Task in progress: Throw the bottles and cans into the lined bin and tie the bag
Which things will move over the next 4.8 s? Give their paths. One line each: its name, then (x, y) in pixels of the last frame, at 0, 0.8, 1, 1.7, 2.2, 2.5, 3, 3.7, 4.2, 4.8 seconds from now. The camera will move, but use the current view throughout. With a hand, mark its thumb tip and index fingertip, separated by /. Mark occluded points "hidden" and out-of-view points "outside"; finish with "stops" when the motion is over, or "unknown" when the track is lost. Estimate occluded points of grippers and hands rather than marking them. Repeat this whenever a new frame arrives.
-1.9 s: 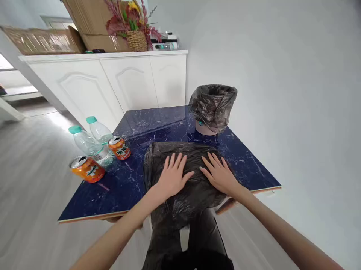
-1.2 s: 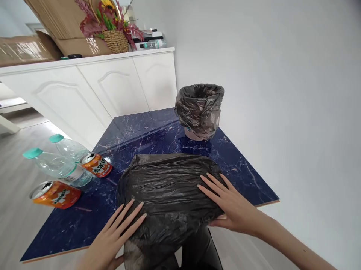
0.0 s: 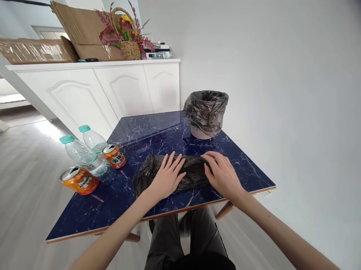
folded black plastic bag: (178, 174) (177, 172) (176, 173) (180, 174) (173, 184) (176, 184) (203, 175) (205, 179) (204, 180) (200, 172)
left hand: (185, 175)/(187, 159) (175, 162)/(176, 155) (199, 171)/(198, 159) (142, 169)/(146, 163) (106, 203)/(113, 199) (138, 210)/(143, 209) (200, 186)/(206, 172) (200, 186)/(204, 168) (192, 211)/(198, 186) (193, 164)/(193, 166)
right hand: (207, 164)/(201, 156) (200, 168)/(196, 158) (201, 168)/(196, 158) (164, 195)/(162, 181) (150, 187)/(152, 191) (186, 187)/(184, 184) (225, 173)/(223, 169) (200, 174)/(199, 161) (219, 202)/(206, 195) (202, 175)/(200, 159)

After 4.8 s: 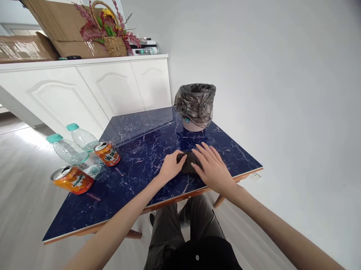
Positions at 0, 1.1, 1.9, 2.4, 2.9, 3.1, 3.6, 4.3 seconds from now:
folded black plastic bag: (193, 161) (200, 150) (212, 140) stops
left hand: (186, 155)/(186, 157) (171, 142)/(172, 145) (172, 145)/(173, 146) (152, 152)/(154, 155) (157, 163)/(157, 166) (157, 164)/(158, 167) (159, 166)/(161, 168) (154, 160)/(152, 166)
right hand: (194, 163)/(191, 149) (201, 150)/(196, 144) (203, 150)/(203, 142) (186, 170)/(187, 155) (178, 168)/(177, 158) stops

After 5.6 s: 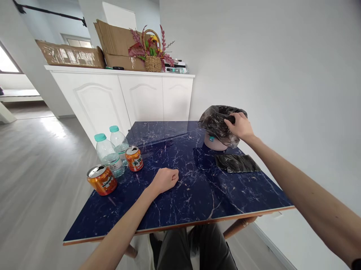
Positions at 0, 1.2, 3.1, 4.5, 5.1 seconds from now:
mauve plastic waste bin: (220, 131) (189, 161) (209, 166) stops
translucent black bin liner: (221, 123) (188, 152) (199, 152) stops
clear bottle with teal cap: (109, 156) (109, 156) (202, 107) hidden hidden
clear bottle with teal cap: (120, 143) (120, 143) (120, 143) (116, 124) (192, 140)
left hand: (174, 177)/(170, 179) (160, 162)/(157, 163) (217, 64)/(171, 13) (122, 118)/(122, 112) (217, 141)/(219, 134)
right hand: (225, 120)/(228, 116) (232, 161)/(227, 160) (228, 176)/(224, 183) stops

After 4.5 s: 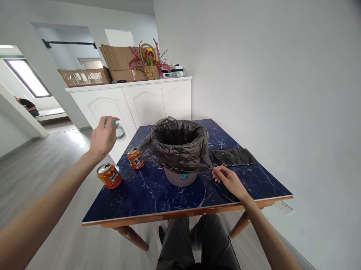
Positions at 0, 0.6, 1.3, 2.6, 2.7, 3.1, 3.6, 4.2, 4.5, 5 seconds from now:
translucent black bin liner: (178, 146) (178, 146) (178, 146) (178, 146) (178, 146) (178, 146) (179, 147) (175, 128) (177, 116) (172, 115)
clear bottle with teal cap: (118, 130) (179, 138) (183, 143) (183, 143) (183, 143) (183, 143) (183, 143) hidden hidden hidden
orange soda can: (109, 175) (109, 175) (112, 179) (170, 141) (170, 141) (170, 141) (170, 141) hidden hidden hidden
orange soda can: (135, 158) (135, 158) (135, 158) (138, 159) (138, 156) (160, 119) (176, 131) hidden hidden hidden
left hand: (119, 125)/(120, 120) (181, 136)/(186, 131) (120, 173)/(115, 168) (143, 155)/(141, 149) (140, 149)/(136, 144) (158, 113)/(154, 106) (152, 122)/(153, 131) (150, 118)/(149, 115) (153, 105)/(149, 100) (155, 95)/(149, 98)
right hand: (214, 169)/(214, 175) (214, 169)/(214, 176) (215, 172)/(214, 177) (214, 170)/(214, 176) (214, 170)/(214, 176) (214, 170)/(213, 176) (215, 156)/(208, 164) (209, 99)/(220, 97) (211, 83)/(217, 82) (202, 89)/(211, 92)

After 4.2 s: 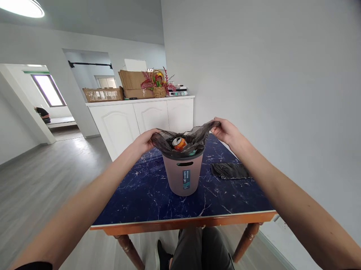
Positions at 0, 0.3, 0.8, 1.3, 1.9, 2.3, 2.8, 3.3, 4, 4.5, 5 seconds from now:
translucent black bin liner: (183, 143) (184, 133) (180, 132) (180, 121) (174, 95) (200, 94) (212, 189) (187, 178) (184, 206) (178, 212) (176, 217)
left hand: (161, 133)/(161, 130) (164, 122)/(161, 119) (166, 114)/(160, 117) (157, 97)/(151, 95) (129, 61)/(125, 60) (110, 48)/(107, 58) (149, 139)/(145, 144) (142, 147)/(138, 148) (126, 170)/(118, 177) (143, 175)/(133, 186) (174, 187)/(165, 186)
right hand: (209, 120)/(219, 119) (211, 107)/(216, 107) (204, 111)/(211, 114) (211, 88)/(217, 91) (221, 50)/(230, 49) (281, 9)/(317, 26) (269, 127)/(284, 125) (237, 146)/(237, 136) (252, 170)/(258, 182) (232, 170)/(230, 177) (173, 207)/(173, 188)

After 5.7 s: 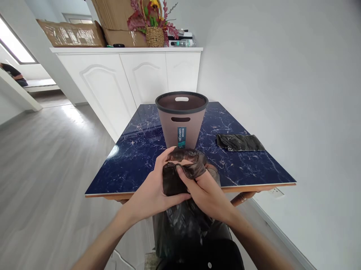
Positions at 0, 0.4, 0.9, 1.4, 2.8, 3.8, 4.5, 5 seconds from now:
translucent black bin liner: (185, 202) (185, 201) (183, 193) (185, 192) (195, 204) (192, 209) (195, 203) (191, 203)
left hand: (187, 199)/(175, 147) (171, 166)/(175, 170) (150, 150)/(148, 160) (148, 150)/(145, 153) (182, 164)/(179, 184) (191, 168)/(189, 173) (187, 178)/(188, 171) (198, 176)/(206, 168)
right hand: (176, 170)/(163, 169) (191, 168)/(192, 152) (223, 161)/(232, 152) (252, 186)/(243, 175) (217, 160)/(217, 178) (195, 176)/(200, 162) (200, 169)/(202, 173) (200, 162)/(192, 159)

